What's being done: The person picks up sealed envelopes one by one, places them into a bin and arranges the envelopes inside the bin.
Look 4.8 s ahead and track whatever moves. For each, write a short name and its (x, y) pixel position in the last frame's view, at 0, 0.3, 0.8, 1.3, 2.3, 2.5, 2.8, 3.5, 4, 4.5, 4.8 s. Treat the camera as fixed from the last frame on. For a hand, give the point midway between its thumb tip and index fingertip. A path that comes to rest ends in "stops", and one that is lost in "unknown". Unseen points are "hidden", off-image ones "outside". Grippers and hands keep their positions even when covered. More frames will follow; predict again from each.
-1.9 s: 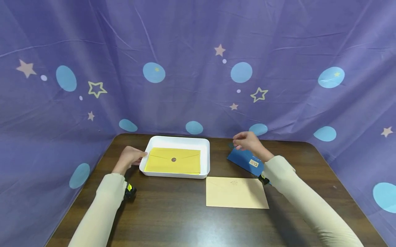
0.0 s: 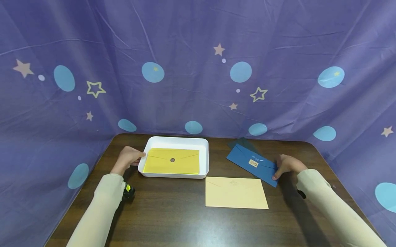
blue envelope with stamp: (254, 163) (254, 163) (254, 163) (253, 163) (251, 161) (251, 161) (251, 159) (250, 156) (246, 150) (238, 146) (234, 144)
right hand: (271, 172) (271, 170) (270, 171) (270, 174) (270, 169) (272, 167) (274, 163) (271, 160) (269, 153) (260, 148) (258, 145)

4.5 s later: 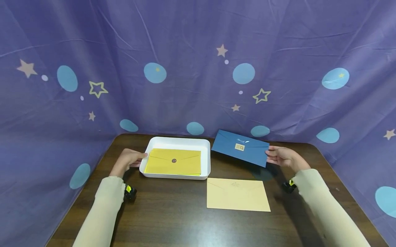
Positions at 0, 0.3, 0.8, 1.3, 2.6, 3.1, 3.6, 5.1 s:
blue envelope with stamp: (240, 148) (236, 146) (229, 144) (223, 143) (206, 150) (202, 154) (196, 157) (183, 159)
right hand: (262, 150) (260, 147) (253, 144) (246, 141) (228, 142) (222, 145) (217, 147) (204, 152)

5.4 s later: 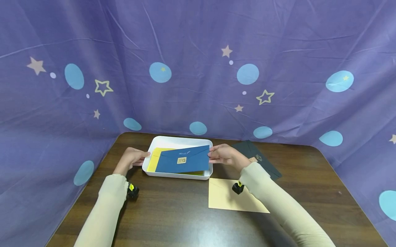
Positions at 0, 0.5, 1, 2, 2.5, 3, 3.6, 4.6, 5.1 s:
right hand: (203, 154) (201, 157) (200, 156) (197, 156) (198, 156) (198, 157) (198, 159) (198, 161) (207, 155)

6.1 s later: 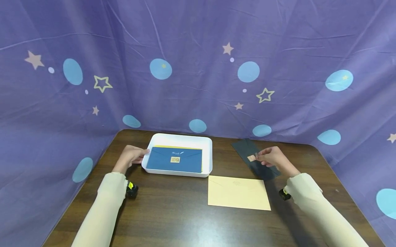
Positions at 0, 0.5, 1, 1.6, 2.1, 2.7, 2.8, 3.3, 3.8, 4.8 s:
right hand: (253, 157) (262, 163) (266, 172) (267, 173) (267, 172) (267, 172) (268, 171) (267, 172) (269, 169) (274, 166)

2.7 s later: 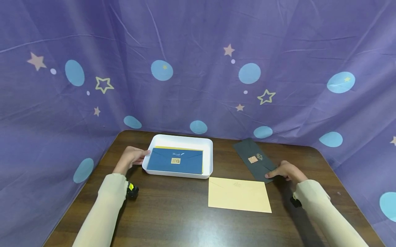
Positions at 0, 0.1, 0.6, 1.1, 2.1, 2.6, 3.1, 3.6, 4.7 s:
dark green envelope with stamp: (256, 159) (256, 159) (258, 158) (257, 157) (256, 156) (253, 160) (248, 162) (246, 156) (230, 153)
right hand: (268, 174) (269, 173) (268, 174) (270, 171) (275, 168) (269, 173) (268, 169) (267, 162) (251, 155)

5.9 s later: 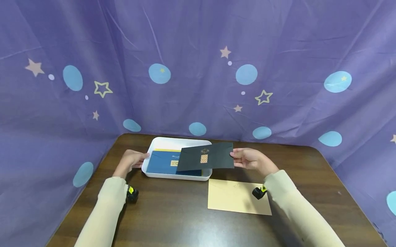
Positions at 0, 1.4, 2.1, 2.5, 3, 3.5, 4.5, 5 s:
dark green envelope with stamp: (205, 156) (197, 161) (194, 163) (187, 163) (181, 161) (177, 162) stops
right hand: (227, 153) (215, 157) (215, 161) (209, 160) (202, 160) (199, 161) stops

